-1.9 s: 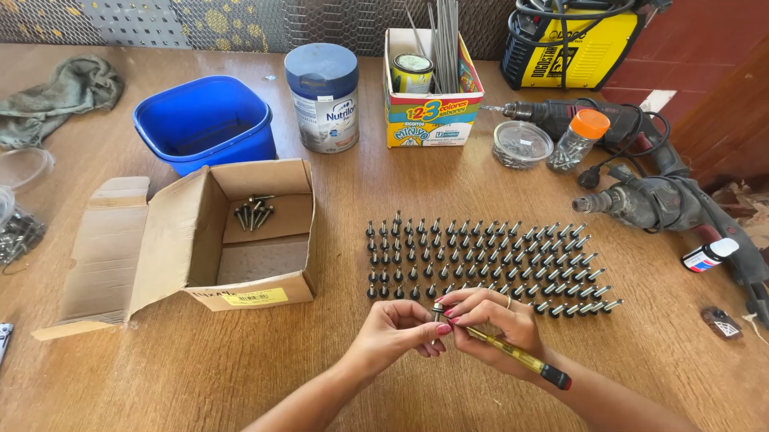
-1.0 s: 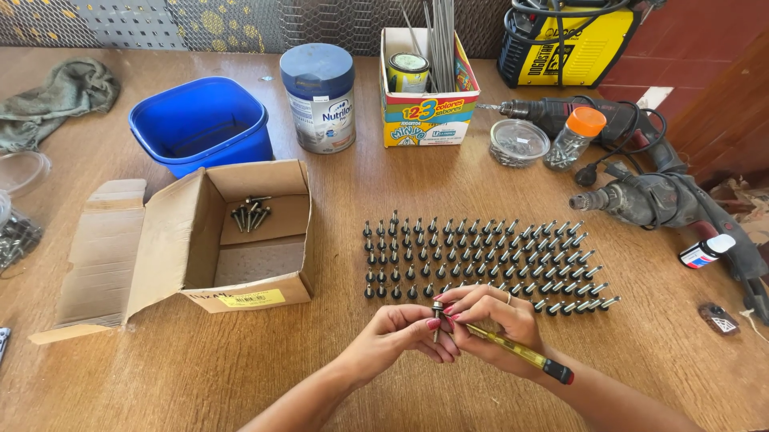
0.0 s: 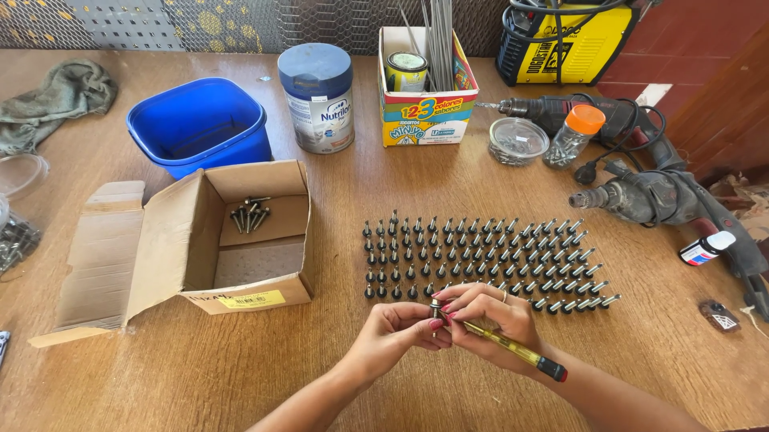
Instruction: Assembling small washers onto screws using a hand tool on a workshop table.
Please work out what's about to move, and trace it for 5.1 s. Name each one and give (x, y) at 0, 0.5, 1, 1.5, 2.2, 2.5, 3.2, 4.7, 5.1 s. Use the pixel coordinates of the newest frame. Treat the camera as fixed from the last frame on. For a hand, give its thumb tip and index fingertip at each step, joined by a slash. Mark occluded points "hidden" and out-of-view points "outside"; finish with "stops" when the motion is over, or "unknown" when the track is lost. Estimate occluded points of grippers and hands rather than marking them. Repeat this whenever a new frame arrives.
yellow-handled screwdriver: (512, 346) (512, 348) (508, 349) (510, 345) (493, 346) (501, 344) (517, 313) (516, 305) (504, 276)
metal screw with black washer: (435, 316) (435, 316) (433, 320) (432, 316) (435, 321) (441, 313) (464, 289) (434, 301) (443, 303)
left hand: (438, 323)/(448, 326) (438, 322)/(448, 333) (438, 324)/(438, 330) (431, 316)/(444, 329) (434, 321)/(450, 331) (427, 312)/(445, 334) (440, 324)/(452, 341) (434, 320)/(436, 294) (437, 323)/(440, 303)
right hand: (446, 323)/(456, 324) (447, 326)/(457, 323) (444, 327)/(455, 328) (449, 323)/(457, 323) (448, 323)/(437, 297) (449, 321)/(446, 302) (462, 308)/(452, 291) (463, 303)/(456, 291) (463, 296)/(465, 294)

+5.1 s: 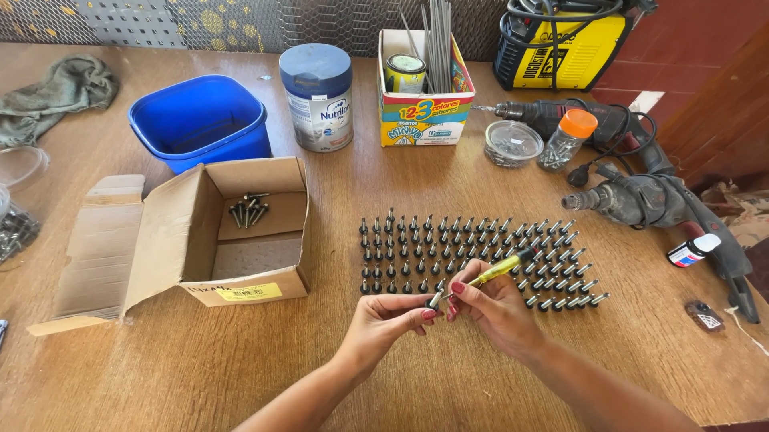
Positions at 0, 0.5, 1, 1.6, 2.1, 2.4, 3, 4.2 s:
yellow-handled screwdriver: (495, 271) (495, 279) stops
right hand: (456, 291)/(457, 289) (451, 295)/(454, 294) (451, 296)/(459, 295) (455, 293)/(455, 293) (452, 293)/(444, 293) stops

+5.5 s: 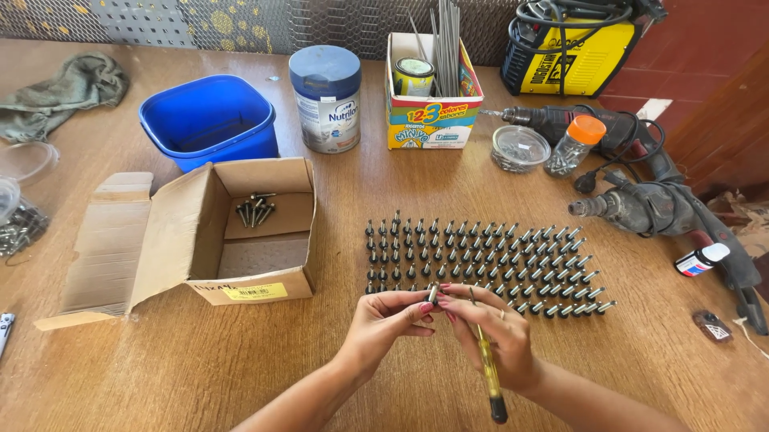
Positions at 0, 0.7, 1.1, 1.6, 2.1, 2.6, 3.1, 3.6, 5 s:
yellow-handled screwdriver: (487, 358) (496, 352) (509, 349) (515, 312) (488, 331) (462, 323) (447, 360) (510, 339) (506, 332)
metal screw with black washer: (433, 294) (363, 211) hidden hidden hidden hidden hidden hidden hidden
metal screw with black washer: hidden hidden hidden (468, 303) (466, 303) (451, 291) (438, 308) (431, 301) (430, 304)
left hand: (427, 308)/(434, 296) (356, 228)/(356, 212) (263, 207)/(260, 204) (453, 295)/(448, 294) (406, 276)/(409, 268) (440, 307)/(445, 317) (437, 306)/(449, 307) (433, 303)/(441, 300) (432, 305)/(439, 306)
right hand: (457, 322)/(446, 304) (462, 327)/(456, 322) (476, 313)/(465, 311) (471, 276)/(467, 271) (461, 318)/(466, 297) (456, 301)/(457, 292) (448, 351)/(443, 345) (463, 312)/(454, 297) (447, 315)/(455, 315)

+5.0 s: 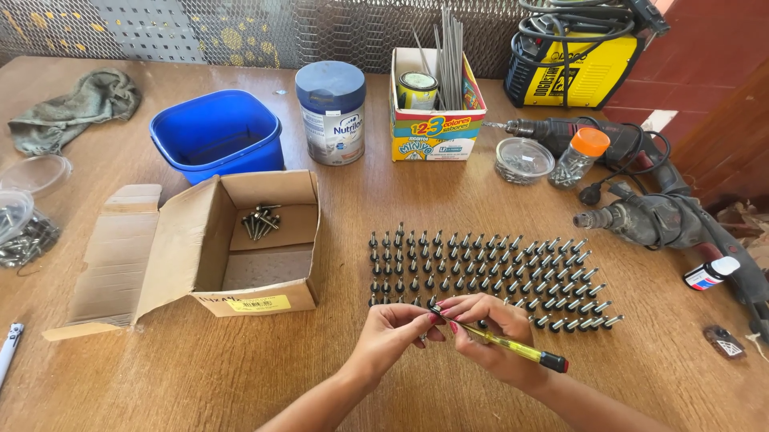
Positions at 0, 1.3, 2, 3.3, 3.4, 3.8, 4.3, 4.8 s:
metal screw with black washer: (434, 317) (433, 315) (433, 323) (441, 333) stops
left hand: (436, 318)/(443, 319) (437, 318)/(439, 320) (436, 320)/(444, 323) (441, 321)/(453, 336) (439, 320)/(452, 333) stops

